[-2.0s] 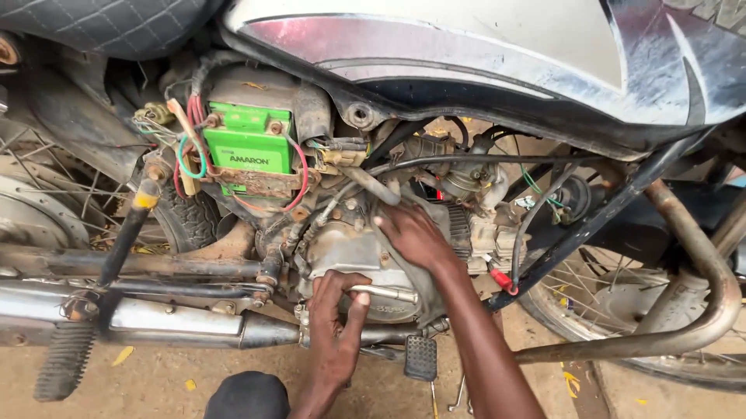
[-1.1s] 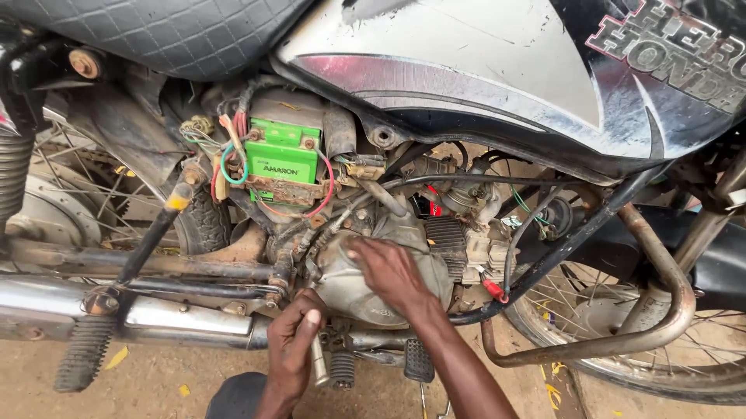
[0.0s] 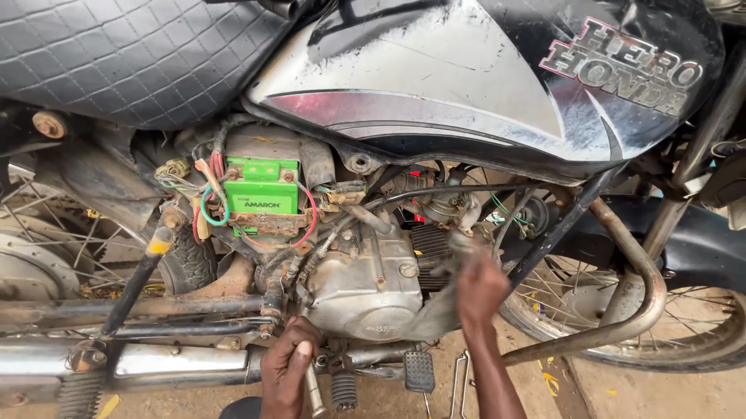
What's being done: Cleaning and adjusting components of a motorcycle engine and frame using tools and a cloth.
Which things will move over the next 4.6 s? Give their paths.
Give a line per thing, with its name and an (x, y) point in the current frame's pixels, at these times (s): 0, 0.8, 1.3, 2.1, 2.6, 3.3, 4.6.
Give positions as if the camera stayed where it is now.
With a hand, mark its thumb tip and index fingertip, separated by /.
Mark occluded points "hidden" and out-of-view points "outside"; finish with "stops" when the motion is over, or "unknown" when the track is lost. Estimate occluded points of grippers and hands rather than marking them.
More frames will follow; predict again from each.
grey-green cloth rag: (443, 300) (432, 313) (407, 271) (466, 267) (476, 246) (473, 187) (414, 235)
chrome kick-start lever: (312, 390) (316, 393) (331, 394) (375, 351) (394, 339) (390, 336) (360, 361)
left hand: (307, 341)/(312, 355) (310, 341)/(315, 353) (314, 347)/(321, 356) (336, 347)/(343, 355) (335, 339)/(345, 345) (334, 338)/(343, 346) (408, 299)/(397, 271)
right hand: (462, 252)/(462, 238) (466, 259)/(458, 243) (429, 281)/(426, 273) (509, 213)/(505, 210) (516, 191)/(503, 184) (420, 198)/(430, 168) (417, 200)/(422, 189)

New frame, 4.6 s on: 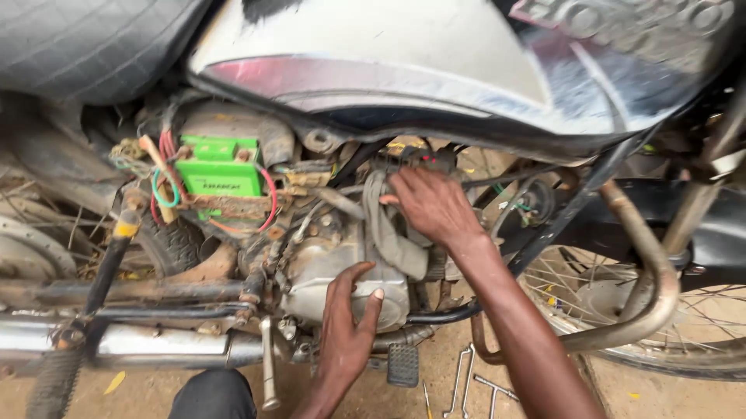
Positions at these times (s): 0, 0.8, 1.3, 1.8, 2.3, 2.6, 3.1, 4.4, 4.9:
grey-green cloth rag: (390, 227) (479, 228) (553, 167) (375, 192) (394, 230) (366, 180) (366, 187) (348, 199) (404, 208)
left hand: (376, 296)/(367, 265) (379, 187)/(404, 171) (386, 200)/(398, 187) (353, 239)/(353, 235) (349, 250)/(344, 246) (342, 251)/(338, 244) (344, 242)/(331, 226) (336, 253)/(332, 240) (349, 262)/(350, 253)
right hand: (395, 189)/(402, 177) (519, 219)/(511, 212) (533, 164)/(557, 155) (387, 202)/(395, 187) (426, 240)/(434, 229) (372, 195)/(373, 168) (375, 205)/(368, 193) (370, 223)/(367, 193) (417, 214)/(412, 206)

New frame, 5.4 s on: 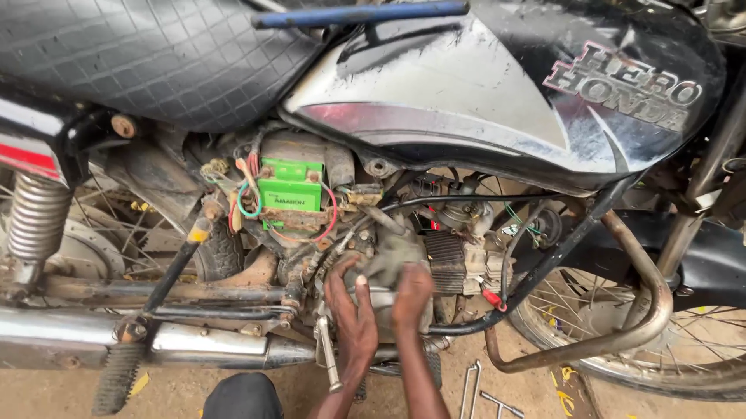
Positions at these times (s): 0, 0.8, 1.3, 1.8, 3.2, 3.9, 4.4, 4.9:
grey-green cloth rag: (394, 258) (361, 256) (441, 335) hidden (375, 265) (372, 270) (482, 344) (420, 287)
left hand: (362, 278)/(356, 263) (359, 293)/(341, 272) (422, 325)/(422, 326) (506, 375)/(489, 321) (372, 323)/(347, 282) (368, 331)/(344, 286) (451, 350)/(437, 322) (411, 338)/(396, 315)
right hand: (404, 260)/(395, 259) (364, 264)/(377, 242) (483, 314)/(464, 305) unknown

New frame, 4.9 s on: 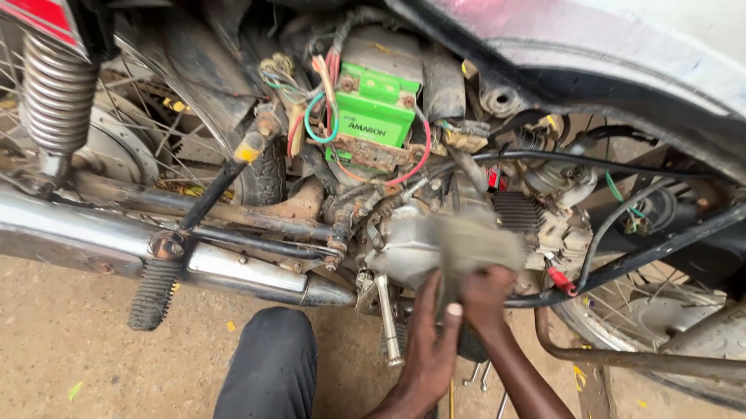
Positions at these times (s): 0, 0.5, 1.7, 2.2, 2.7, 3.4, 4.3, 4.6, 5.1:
grey-green cloth rag: (469, 250) (400, 226) (512, 286) (518, 153) (368, 99) (497, 228) (434, 73) (477, 164) (416, 63)
left hand: (456, 308)/(436, 275) (399, 286)/(392, 276) (465, 312)/(472, 290) (472, 337)/(467, 324) (308, 247)/(315, 228) (278, 239)/(279, 218) (373, 246)/(347, 204) (371, 243)/(351, 203) (425, 287)/(419, 265)
right hand: (462, 261)/(459, 252) (384, 240)/(401, 239) (562, 275)/(533, 262) (526, 184)/(517, 145) outside/(399, 18) (596, 140)/(539, 99) (403, 99)/(410, 101) (509, 169)/(503, 157) (412, 106)/(414, 93)

